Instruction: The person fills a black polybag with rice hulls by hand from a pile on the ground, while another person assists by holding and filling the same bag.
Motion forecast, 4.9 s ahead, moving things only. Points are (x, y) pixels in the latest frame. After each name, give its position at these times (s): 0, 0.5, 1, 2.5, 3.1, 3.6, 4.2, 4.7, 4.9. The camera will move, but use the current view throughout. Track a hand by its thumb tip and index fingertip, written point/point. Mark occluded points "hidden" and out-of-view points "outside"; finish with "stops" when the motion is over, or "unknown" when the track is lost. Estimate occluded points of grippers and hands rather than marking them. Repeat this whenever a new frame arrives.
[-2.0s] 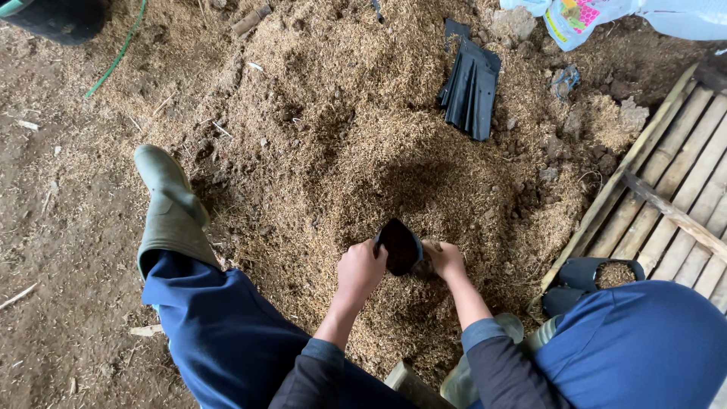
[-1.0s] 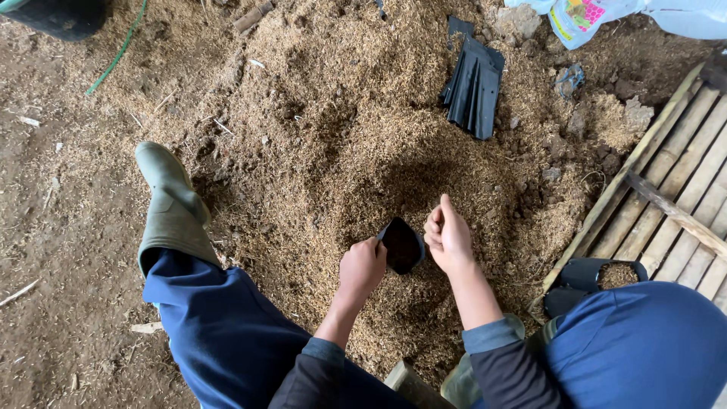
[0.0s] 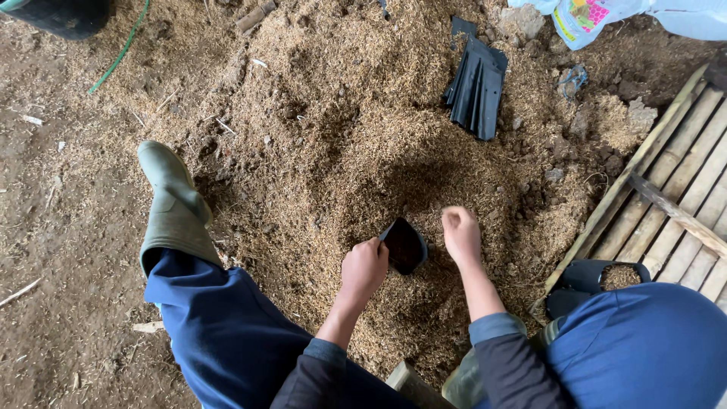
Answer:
right hand: (445, 211)/(443, 214) (440, 243)/(442, 231) (431, 244)/(431, 240) (416, 246)/(422, 243) (421, 227)/(421, 234) (421, 256)/(416, 251) (444, 197)/(442, 225) (418, 212)/(414, 231) (406, 217)/(395, 233)

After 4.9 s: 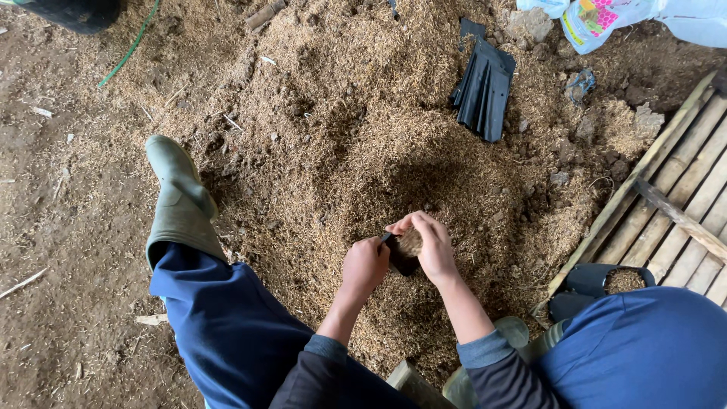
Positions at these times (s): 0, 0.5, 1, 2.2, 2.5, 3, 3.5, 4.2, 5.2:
open black polybag: (402, 254) (404, 248) (406, 248) (403, 249) (402, 251) (403, 254) (400, 252) (403, 251) (420, 219)
left hand: (385, 249)/(380, 257) (383, 251)/(378, 254) (385, 252)/(379, 255) (386, 250)/(382, 253) (385, 249)/(382, 254) (385, 251)/(382, 255) (384, 249)/(382, 253) (385, 255)/(380, 261) (377, 198)/(368, 221)
right hand: (412, 215)/(400, 231) (420, 247)/(422, 241) (435, 237)/(433, 221) (439, 200)/(438, 227) (429, 208)/(420, 227) (397, 230)/(394, 230) (420, 251)/(423, 255) (424, 240)/(426, 238) (430, 269)/(435, 263)

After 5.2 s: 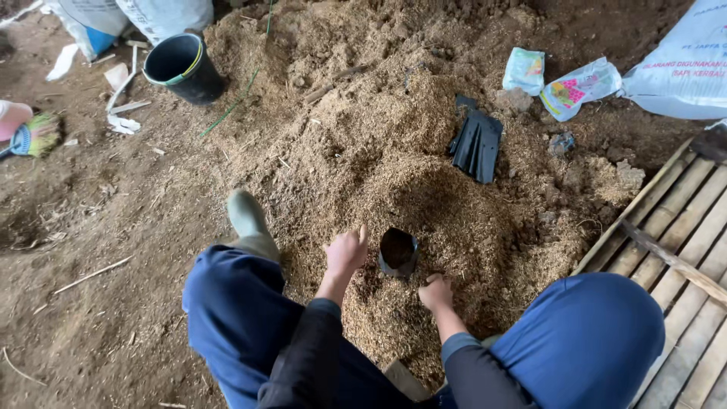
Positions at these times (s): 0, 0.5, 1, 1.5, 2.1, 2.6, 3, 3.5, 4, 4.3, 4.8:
open black polybag: (398, 251) (398, 251) (398, 251) (407, 265) (403, 271) (401, 271) (401, 273) (398, 274) (392, 274) stops
left hand: (369, 227)/(361, 247) (374, 230)/(367, 237) (376, 246)/(367, 247) (399, 271)/(380, 274) (384, 276)/(379, 279) (382, 273)/(379, 276) (382, 272)/(377, 278) (384, 275)/(377, 281) (381, 275)/(377, 283) stops
right hand: (424, 287)/(429, 281) (427, 285)/(434, 277) (443, 260)/(447, 250) (435, 238)/(438, 221) (432, 241)/(437, 226) (425, 241)/(423, 237) (422, 263)/(420, 254) (447, 216)/(441, 238) (422, 230)/(416, 251) (395, 245)/(387, 254) (412, 275)/(412, 275)

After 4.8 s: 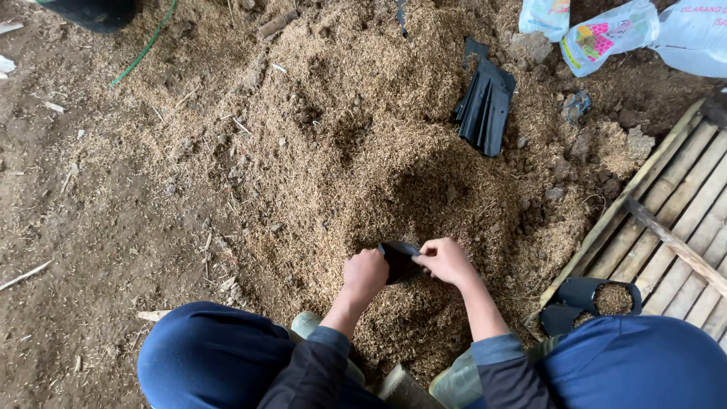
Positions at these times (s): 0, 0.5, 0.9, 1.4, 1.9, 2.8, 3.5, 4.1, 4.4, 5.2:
right hand: (418, 263)/(417, 263) (438, 232)/(436, 236) (427, 252)/(422, 249) (420, 265)/(417, 271) (452, 218)/(447, 237) (410, 227)/(401, 242) (421, 255)/(420, 253) (432, 241)/(433, 249) (419, 281)/(420, 276) (423, 328)/(409, 305)

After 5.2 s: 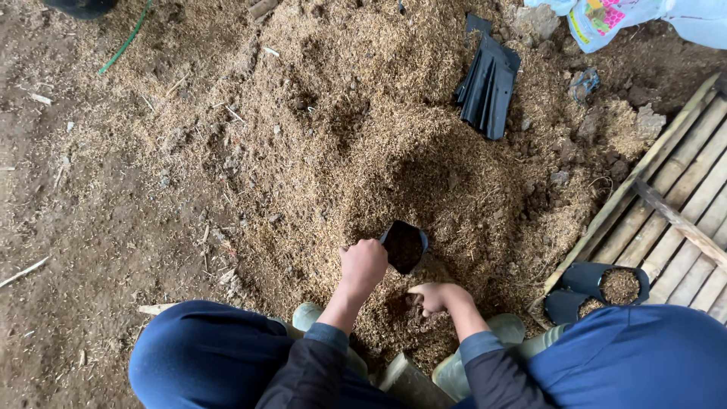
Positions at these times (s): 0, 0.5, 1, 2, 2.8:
right hand: (426, 317)/(411, 294) (438, 246)/(439, 228) (444, 235)/(440, 234) (418, 211)/(396, 222) (451, 227)/(445, 228)

